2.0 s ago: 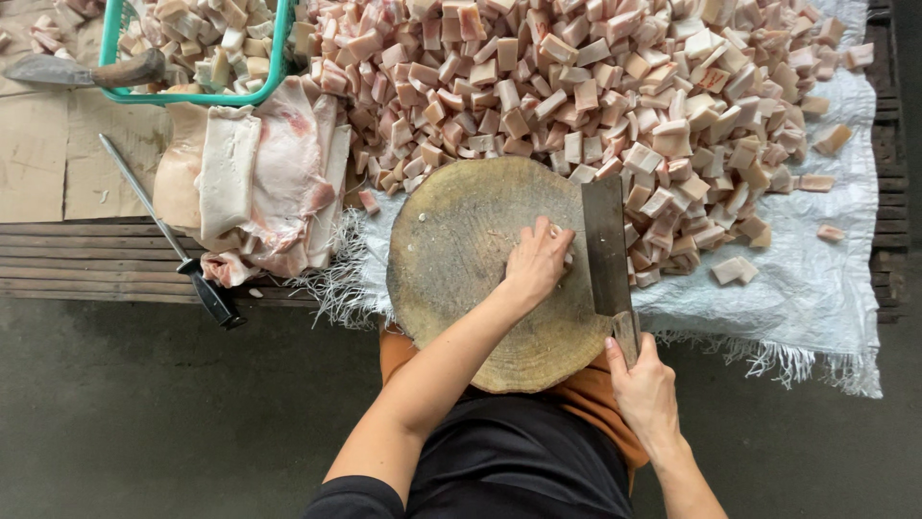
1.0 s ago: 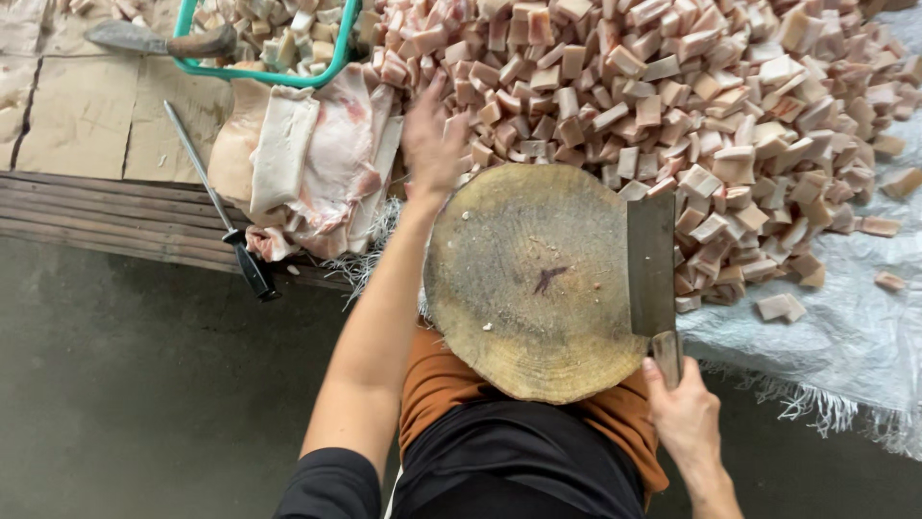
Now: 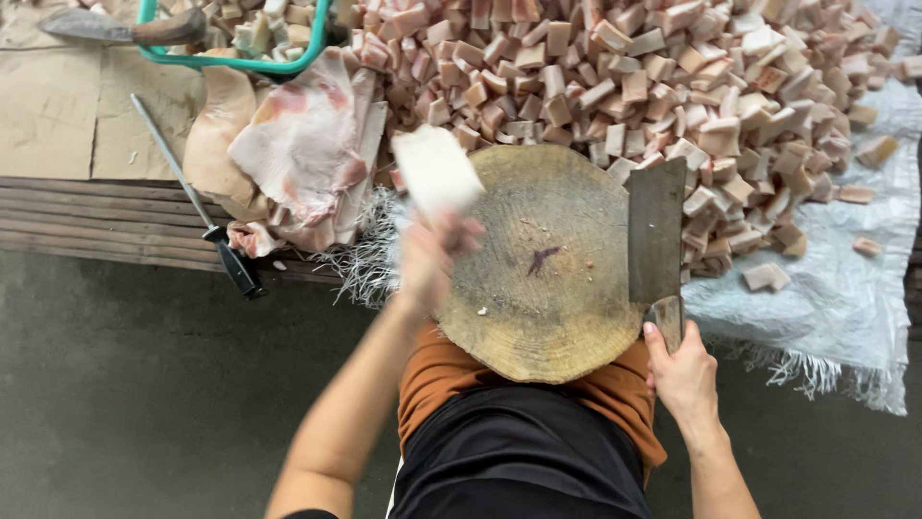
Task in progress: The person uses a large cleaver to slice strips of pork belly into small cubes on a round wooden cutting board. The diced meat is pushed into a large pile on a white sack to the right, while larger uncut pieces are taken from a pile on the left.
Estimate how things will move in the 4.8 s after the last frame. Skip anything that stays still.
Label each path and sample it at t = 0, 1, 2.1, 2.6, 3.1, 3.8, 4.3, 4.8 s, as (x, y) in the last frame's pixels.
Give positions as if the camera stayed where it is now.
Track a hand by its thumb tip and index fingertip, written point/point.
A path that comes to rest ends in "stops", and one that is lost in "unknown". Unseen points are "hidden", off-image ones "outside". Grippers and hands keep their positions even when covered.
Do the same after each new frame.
large cleaver: (657, 245) (541, 222) (598, 211) (561, 261) (634, 269) (636, 202) (604, 220) (583, 230)
long white pork belly piece: (436, 176) (533, 277) (540, 268) (495, 290) (456, 257) stops
narrow pork belly strip: hidden hidden (548, 230) (548, 230) (546, 256) (546, 248) (535, 255) (535, 263)
left hand: (447, 214)/(454, 205) (515, 227)/(501, 206) (505, 257)/(512, 243) (455, 280)/(476, 259) (542, 213)/(524, 184) (488, 254)/(486, 244) (489, 250)/(491, 240) (500, 256)/(498, 248)
right hand: (647, 325)/(660, 340) (558, 303)/(579, 298) (608, 360)/(628, 341) (581, 354)/(590, 356) (634, 357)/(645, 360) (636, 324)/(652, 311) (623, 324)/(636, 322) (603, 321)/(615, 323)

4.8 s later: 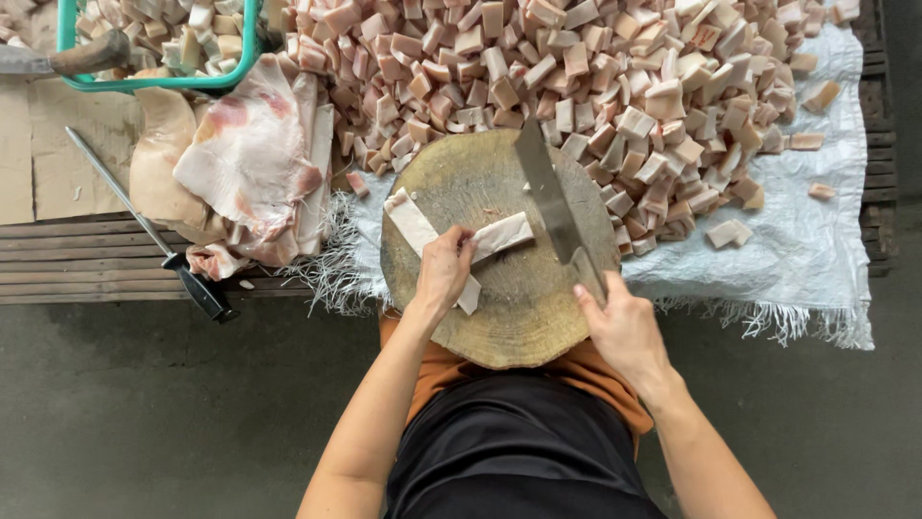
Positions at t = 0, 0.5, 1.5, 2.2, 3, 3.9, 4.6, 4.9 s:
large cleaver: (550, 202) (536, 208) (515, 229) (535, 236) (586, 141) (536, 176) (551, 149) (522, 202)
long white pork belly piece: (428, 245) (428, 245) (428, 245) (446, 252) (484, 247) (474, 251) (485, 246) (483, 250)
left hand: (473, 239)/(470, 231) (482, 239)/(476, 235) (492, 236)/(484, 222) (433, 202)/(426, 184) (436, 263)/(427, 257) (444, 263)/(435, 258) (461, 254)/(453, 250) (465, 250)/(457, 244)
right hand: (580, 289)/(593, 290) (568, 292)/(585, 293) (543, 306)/(563, 294) (569, 318)/(582, 313) (586, 282)/(599, 279) (574, 290)/(584, 281) (560, 289)/(573, 283) (559, 296)/(573, 291)

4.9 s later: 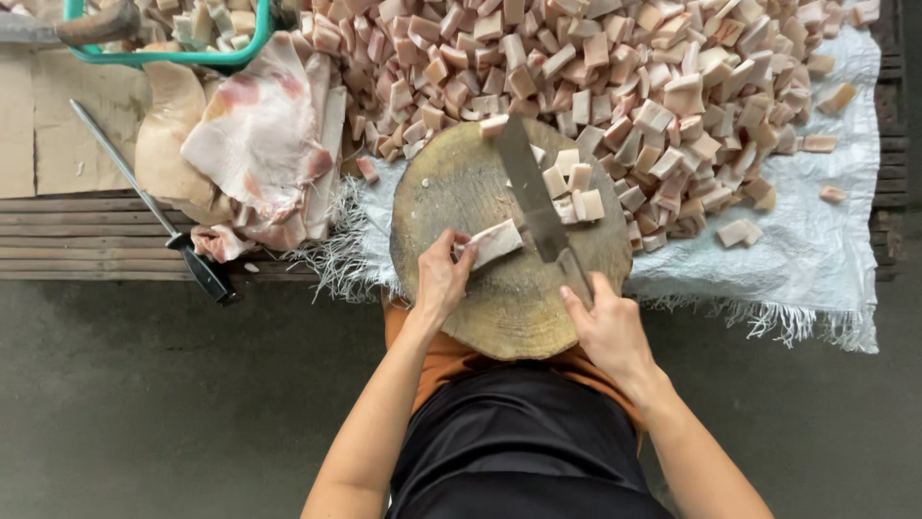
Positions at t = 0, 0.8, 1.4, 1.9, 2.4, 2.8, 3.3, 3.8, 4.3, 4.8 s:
large cleaver: (533, 196) (525, 188) (504, 230) (650, 183) (597, 213) (520, 177) (595, 188) (589, 184) (593, 176) (598, 176)
long white pork belly piece: (491, 244) (509, 236) (505, 237) hidden hidden hidden hidden hidden hidden hidden
handful of pork cubes: (568, 187) (568, 187) (568, 187) (568, 187) (552, 177) (479, 116) (447, 92) hidden hidden hidden
left hand: (473, 243)/(465, 237) (492, 237)/(484, 228) (493, 236)/(488, 229) (508, 212)/(497, 192) (584, 198)/(542, 163) (497, 130)/(475, 118) (477, 132)/(476, 102) (261, 168)/(231, 154) (176, 175)/(175, 197) (172, 154)/(158, 164)
right hand: (567, 292)/(580, 288) (547, 293)/(566, 290) (536, 307)/(558, 300) (642, 280)/(639, 290) (588, 297)/(589, 302) (524, 269)/(529, 272) (599, 270)/(615, 270) (600, 266)/(621, 262) (604, 262)/(624, 262) (605, 260)/(630, 257)

